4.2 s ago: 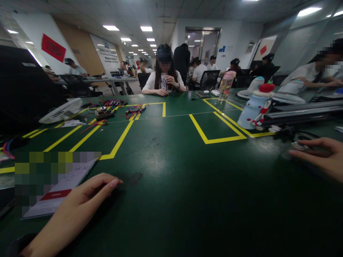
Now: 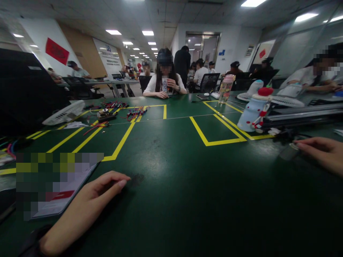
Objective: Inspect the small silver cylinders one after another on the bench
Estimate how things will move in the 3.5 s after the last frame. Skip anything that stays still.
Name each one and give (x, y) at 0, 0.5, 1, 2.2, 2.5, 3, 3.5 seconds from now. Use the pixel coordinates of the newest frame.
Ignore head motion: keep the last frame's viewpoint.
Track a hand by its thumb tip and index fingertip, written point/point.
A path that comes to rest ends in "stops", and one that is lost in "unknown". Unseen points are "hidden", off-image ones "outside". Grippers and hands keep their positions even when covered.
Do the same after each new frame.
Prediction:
small silver cylinder: (289, 152) (289, 152) (292, 151) (189, 172) (190, 172) (210, 159) (301, 153)
tiny metal ring: hidden hidden hidden (189, 168) (179, 169) (183, 181) (183, 181)
left hand: (126, 184)/(128, 181) (127, 182)/(129, 181) (127, 183)/(128, 180) (189, 168)/(192, 167) (180, 168)/(181, 170) (169, 173)/(172, 170) (129, 172)/(133, 171)
right hand: (298, 147)/(300, 147) (303, 145)/(299, 144) (289, 153)/(302, 145) (190, 185)/(188, 167) (192, 182)/(191, 168) (210, 169)/(212, 153) (284, 152)/(304, 139)

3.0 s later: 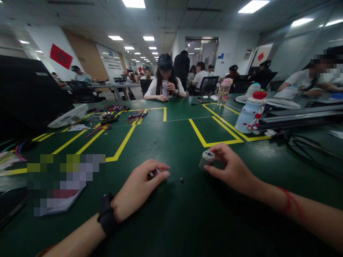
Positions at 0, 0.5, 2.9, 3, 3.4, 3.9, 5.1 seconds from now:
small silver cylinder: (207, 159) (295, 154) hidden (292, 154) (207, 161) (188, 172) hidden
tiny metal ring: (182, 180) (182, 180) hidden hidden hidden (187, 167) (182, 181)
left hand: (168, 173)/(170, 170) (131, 172)/(134, 171) (134, 175)/(135, 176) (135, 175)/(135, 176) (135, 174)/(136, 174) (172, 169)/(175, 167) (124, 176)/(126, 177)
right hand: (206, 168)/(208, 154) (279, 153)/(296, 140) unknown

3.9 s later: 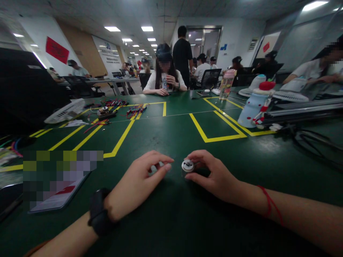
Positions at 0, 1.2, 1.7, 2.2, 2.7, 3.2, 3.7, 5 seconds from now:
small silver cylinder: (188, 168) hidden (300, 151) (300, 151) (300, 151) (300, 151) (300, 151) (189, 169)
tiny metal ring: (187, 163) (182, 177) (191, 169) hidden hidden hidden hidden (188, 165)
left hand: (170, 165)/(174, 163) (120, 172)/(124, 173) (121, 172)/(127, 175) (122, 173)/(127, 177) (123, 173)/(128, 178) (125, 174)/(129, 179) (124, 175)/(128, 178) (140, 174)/(144, 173)

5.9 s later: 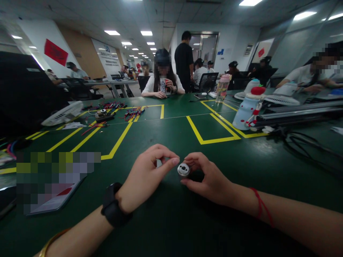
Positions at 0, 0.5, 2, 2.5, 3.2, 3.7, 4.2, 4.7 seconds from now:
small silver cylinder: (183, 171) (191, 166) (281, 150) (281, 150) (284, 149) (204, 163) (181, 168) (184, 168)
tiny metal ring: (179, 159) (177, 179) hidden hidden hidden hidden (182, 164) (173, 168)
left hand: (178, 160)/(179, 161) (171, 174)/(172, 168) (120, 174)/(122, 178) (119, 175)/(122, 179) (118, 178)/(121, 179) (122, 179)/(123, 181) (155, 174)/(160, 165) (174, 167)/(174, 168)
right hand: (185, 183)/(185, 161) (193, 173)/(192, 153) unknown

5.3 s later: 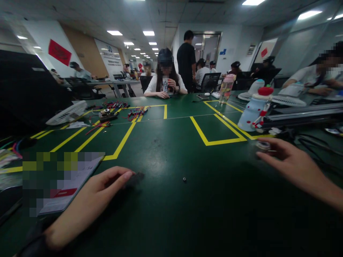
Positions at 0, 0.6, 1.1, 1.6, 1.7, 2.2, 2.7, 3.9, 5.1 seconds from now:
small silver cylinder: (260, 149) (291, 153) (291, 153) (291, 153) (291, 153) (291, 153) (280, 148) (189, 174) (298, 155)
left hand: (134, 175)/(136, 175) (127, 173)/(127, 176) (128, 174)/(130, 177) (128, 176)/(128, 176) (128, 176)/(128, 176) (128, 176)/(127, 177) (128, 176)/(129, 177) (180, 175)/(180, 175) (129, 175)/(130, 177)
right hand: (260, 156)/(260, 142) (190, 187)/(186, 174) unknown

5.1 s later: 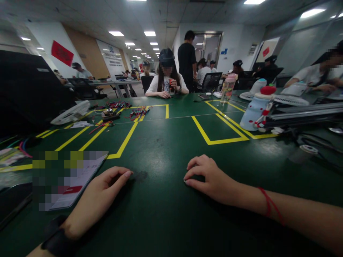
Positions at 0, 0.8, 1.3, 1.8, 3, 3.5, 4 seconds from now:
small silver cylinder: (304, 153) (304, 153) (304, 153) (300, 153) (190, 172) (192, 171) (211, 161)
tiny metal ring: (185, 181) hidden hidden hidden (190, 167) (182, 158) (185, 179)
left hand: (132, 173)/(133, 174) (133, 175)/(134, 176) (133, 176)/(134, 176) (133, 176)/(135, 177) (189, 167)/(191, 167) (183, 160)/(182, 161) (164, 166)/(165, 166)

